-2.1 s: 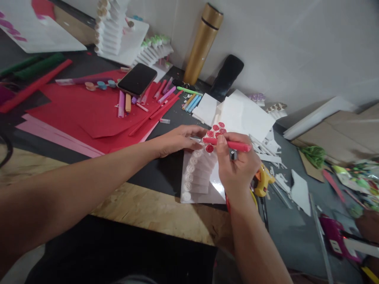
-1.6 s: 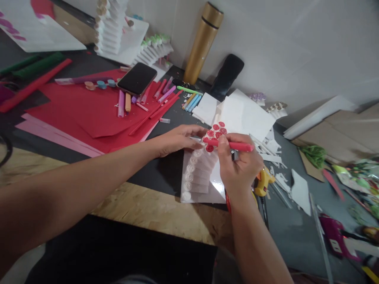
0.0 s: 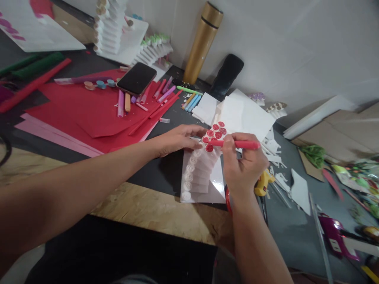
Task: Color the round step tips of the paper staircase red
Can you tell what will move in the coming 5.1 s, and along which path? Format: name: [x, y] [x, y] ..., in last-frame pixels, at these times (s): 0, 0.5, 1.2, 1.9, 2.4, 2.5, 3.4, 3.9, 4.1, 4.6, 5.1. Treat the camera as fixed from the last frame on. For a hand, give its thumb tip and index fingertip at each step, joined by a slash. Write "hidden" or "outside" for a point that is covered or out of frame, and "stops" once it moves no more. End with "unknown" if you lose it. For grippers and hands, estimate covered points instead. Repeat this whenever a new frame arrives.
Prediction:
red marker pen: [235, 144] [233, 142] [231, 143] [230, 142] [229, 143] [228, 143] [251, 134] [242, 142] [241, 140] [236, 141] [236, 141]
white paper staircase with red step tips: [202, 165] [202, 165] [202, 165] [202, 165] [202, 166] [202, 166] [195, 171] stops
left hand: [204, 147]/[213, 136] [205, 148]/[214, 136] [205, 148]/[213, 136] [205, 148]/[213, 136] [205, 148]/[213, 136] [205, 148]/[212, 136] [200, 151]/[213, 139] [203, 151]/[214, 143] stops
right hand: [228, 139]/[226, 141] [224, 139]/[224, 137] [223, 139]/[222, 138] [222, 139]/[221, 138] [221, 139]/[220, 138] [221, 140]/[220, 138] [245, 129]/[244, 131] [231, 136]/[233, 139] [229, 135]/[230, 139] [225, 136]/[227, 140] [226, 135]/[227, 139]

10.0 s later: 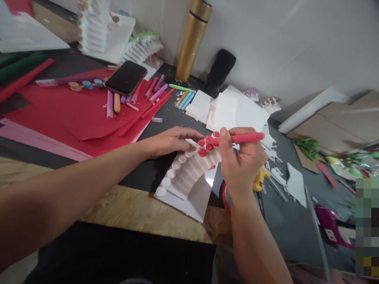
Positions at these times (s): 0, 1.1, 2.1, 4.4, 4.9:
red marker pen: [236, 139] [344, 156] [210, 133] [192, 109] [204, 118]
white paper staircase with red step tips: [190, 170] [192, 171] [195, 178] [203, 177] [203, 177]
left hand: [196, 149]/[208, 142] [198, 150]/[207, 139] [202, 144]/[198, 142] [198, 119]/[191, 134] [205, 133]/[198, 140]
right hand: [224, 133]/[225, 140] [328, 142]/[319, 125] [203, 147]/[204, 117] unknown

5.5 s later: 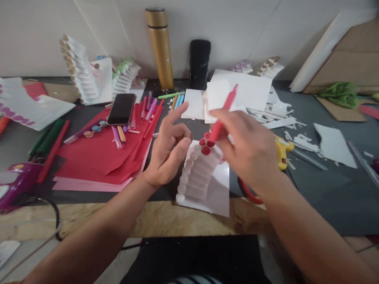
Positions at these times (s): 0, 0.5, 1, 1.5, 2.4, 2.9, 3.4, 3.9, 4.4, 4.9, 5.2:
red marker pen: [223, 114] [247, 118] [262, 118] [228, 137] [216, 102] [279, 93] [219, 110] [213, 116] [215, 114] [213, 117] [214, 118]
white paper staircase with red step tips: [203, 172] [203, 172] [198, 170] [196, 172] [196, 160] [196, 159] stops
left hand: [191, 140]/[189, 106] [194, 131]/[202, 127] [192, 136]/[202, 127] [195, 145]/[207, 131] [195, 141]/[199, 123] [195, 141]/[199, 123] [195, 137]/[200, 121] [196, 136]/[200, 121] [196, 141]/[200, 122] stops
right hand: [221, 131]/[209, 116] [239, 118]/[236, 115] [260, 117]/[245, 111] [222, 138]/[215, 136] [215, 95]/[212, 108] [303, 61]/[280, 94] [218, 106]/[214, 114] [208, 116]/[208, 119] [209, 115]/[209, 118] [207, 117]/[208, 120] [206, 119]/[207, 120]

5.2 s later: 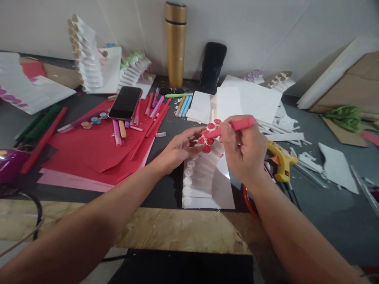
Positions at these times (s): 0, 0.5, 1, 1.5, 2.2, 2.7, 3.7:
red marker pen: [230, 128] [226, 130] [222, 132] [225, 133] [226, 134] [225, 134] [231, 126]
right hand: [221, 128]/[221, 129] [217, 132]/[218, 130] [214, 134]/[216, 131] [213, 137]/[217, 135] [216, 135]/[218, 134] [214, 137]/[216, 135] [220, 128]/[222, 131]

